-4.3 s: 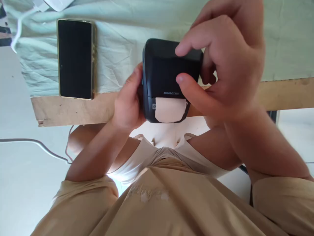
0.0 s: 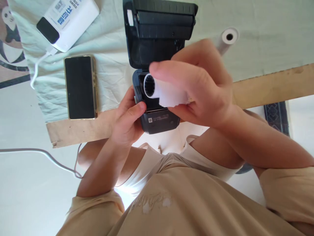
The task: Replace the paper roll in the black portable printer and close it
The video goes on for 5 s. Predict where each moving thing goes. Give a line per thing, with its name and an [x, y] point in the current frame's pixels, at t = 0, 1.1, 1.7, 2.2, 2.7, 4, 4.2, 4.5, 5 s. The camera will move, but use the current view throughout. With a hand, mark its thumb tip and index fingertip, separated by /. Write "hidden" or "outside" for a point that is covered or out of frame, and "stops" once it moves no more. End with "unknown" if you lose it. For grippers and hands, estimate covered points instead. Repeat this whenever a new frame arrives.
black portable printer: [155, 88] [156, 90] [158, 98] [159, 98] [159, 98] [156, 98] [159, 99] [165, 95] [167, 94]
white paper roll with wide black core: [164, 88] [160, 105] hidden hidden hidden hidden hidden [164, 97] [167, 100]
left hand: [136, 101]/[149, 87] [157, 115]/[147, 83] [158, 124]/[140, 78] [158, 122]/[138, 74] [139, 103]/[140, 74] [128, 87]/[139, 74] [131, 85]/[145, 74] [139, 96]/[148, 73] [144, 107]/[151, 76]
right hand: [164, 92]/[147, 74] [163, 137]/[165, 122] [173, 115]/[171, 88] [169, 112]/[158, 69] [170, 113]/[161, 73] unknown

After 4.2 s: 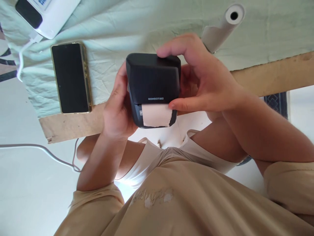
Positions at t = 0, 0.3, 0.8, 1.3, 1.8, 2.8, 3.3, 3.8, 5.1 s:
black portable printer: [154, 88] [159, 83] [163, 83] [162, 81] [141, 76] [145, 73] [147, 70] [146, 72] [148, 70]
white paper roll with narrow core: [225, 27] [225, 27] [225, 27] [225, 27] [225, 27] [225, 27] outside hidden [154, 86]
white paper roll with wide black core: hidden [160, 87] [164, 90] [168, 94] [207, 38] [184, 55] stops
left hand: [122, 73]/[137, 59] [131, 85]/[141, 59] [137, 97]/[144, 63] [133, 93]/[142, 65] [112, 80]/[126, 67] [138, 79]/[132, 58] [137, 81]/[132, 56] [134, 79]/[131, 60] [152, 104]/[122, 45]
right hand: [164, 108]/[157, 61] [189, 55]/[195, 52] [170, 83]/[160, 78] [173, 102]/[164, 78] [184, 52]/[192, 46] [222, 36]/[221, 1] [242, 19]/outside [157, 76]/[151, 51] [176, 0]/outside

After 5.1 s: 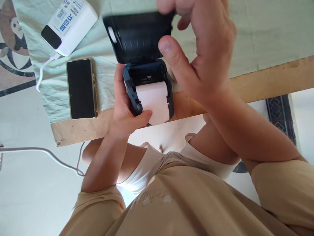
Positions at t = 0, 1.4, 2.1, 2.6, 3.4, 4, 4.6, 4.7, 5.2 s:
black portable printer: [147, 82] [145, 90] [146, 84] [148, 83] [143, 81] [144, 81] [145, 81] [144, 81] [140, 78]
white paper roll with narrow core: [152, 95] hidden [148, 91] [150, 86] [238, 12] [210, 42] [213, 41] stops
white paper roll with wide black core: [180, 67] [180, 67] [180, 67] [180, 67] [180, 67] [180, 67] [177, 69] [177, 68] [183, 74]
left hand: [151, 110]/[126, 62] [128, 101]/[139, 75] [124, 79]/[145, 82] [116, 89]/[138, 81] [127, 88]/[139, 81] [118, 86]/[140, 81] [127, 86]/[140, 81] [126, 88]/[141, 84] [112, 81]/[137, 77]
right hand: [166, 34]/[155, 19] [147, 105]/[143, 67] [159, 85]/[161, 75] [158, 89]/[147, 78] [221, 33]/[231, 20] [202, 63]/[207, 34] [178, 80]/[162, 56] [181, 76]/[165, 57] [189, 68]/[170, 70]

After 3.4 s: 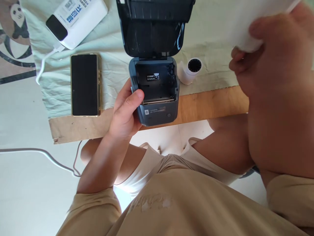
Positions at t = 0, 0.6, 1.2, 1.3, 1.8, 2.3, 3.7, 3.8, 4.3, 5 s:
black portable printer: [154, 82] [156, 81] [156, 81] [156, 82] [152, 79] [155, 82] [155, 81] [156, 81] [157, 91] [157, 94]
white paper roll with narrow core: [260, 18] [223, 47] [221, 51] stops
white paper roll with wide black core: [190, 70] [190, 70] [187, 72] [187, 70] [194, 77] [179, 74] [156, 94] [159, 95] hidden hidden
left hand: [138, 87]/[150, 81] [130, 85]/[152, 81] [138, 86]/[151, 81] [137, 87]/[151, 84] [123, 79]/[149, 77] [132, 85]/[150, 82] [150, 103]/[145, 79] [152, 106]/[145, 75] [160, 114]/[132, 65] [144, 95]/[146, 77]
right hand: [239, 39]/[250, 27] [212, 67]/[219, 39] [187, 83]/[173, 57] [190, 79]/[176, 58] [201, 72]/[180, 72] [186, 91]/[174, 66] [163, 127]/[167, 117] [171, 118]/[171, 99] [172, 83]/[171, 81] [160, 107]/[157, 64]

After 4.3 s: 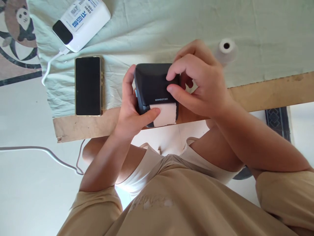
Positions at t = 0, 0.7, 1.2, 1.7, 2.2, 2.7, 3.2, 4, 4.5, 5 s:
black portable printer: [157, 92] [157, 95] [157, 95] [158, 94] [157, 94] [158, 93] [158, 92] [164, 88] stops
white paper roll with wide black core: hidden hidden hidden hidden hidden hidden hidden [164, 93] [164, 98] [226, 56]
left hand: [159, 114]/[134, 68] [145, 96]/[147, 79] [143, 94]/[148, 80] [146, 94]/[149, 80] [141, 91]/[150, 79] [141, 93]/[150, 77] [130, 78]/[150, 81] [141, 90]/[156, 82] [145, 89]/[156, 87] [141, 83]/[157, 81]
right hand: [171, 85]/[170, 82] [160, 107]/[157, 67] [161, 103]/[160, 67] [160, 103]/[160, 67] [159, 100]/[161, 67] [160, 103]/[160, 68] [162, 97]/[162, 66] [202, 51]/[189, 60] [168, 101]/[163, 89] [206, 60]/[193, 53]

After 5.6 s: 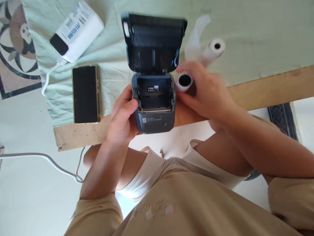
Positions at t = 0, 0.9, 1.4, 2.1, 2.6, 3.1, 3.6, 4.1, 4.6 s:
white paper roll with narrow core: [211, 52] [218, 36] [221, 43] [211, 51] [217, 37] [182, 69] [153, 96] [154, 104] [156, 107]
left hand: [131, 93]/[146, 84] [131, 95]/[147, 88] [132, 94]/[146, 85] [131, 95]/[147, 86] [130, 94]/[147, 84] [130, 95]/[146, 89] [130, 96]/[145, 91] [134, 102]/[146, 94] [151, 115]/[145, 87]
right hand: [180, 95]/[176, 74] [214, 55]/[235, 9] [223, 31]/[224, 27] [219, 30]/[210, 40] [225, 26]/[224, 10] unknown

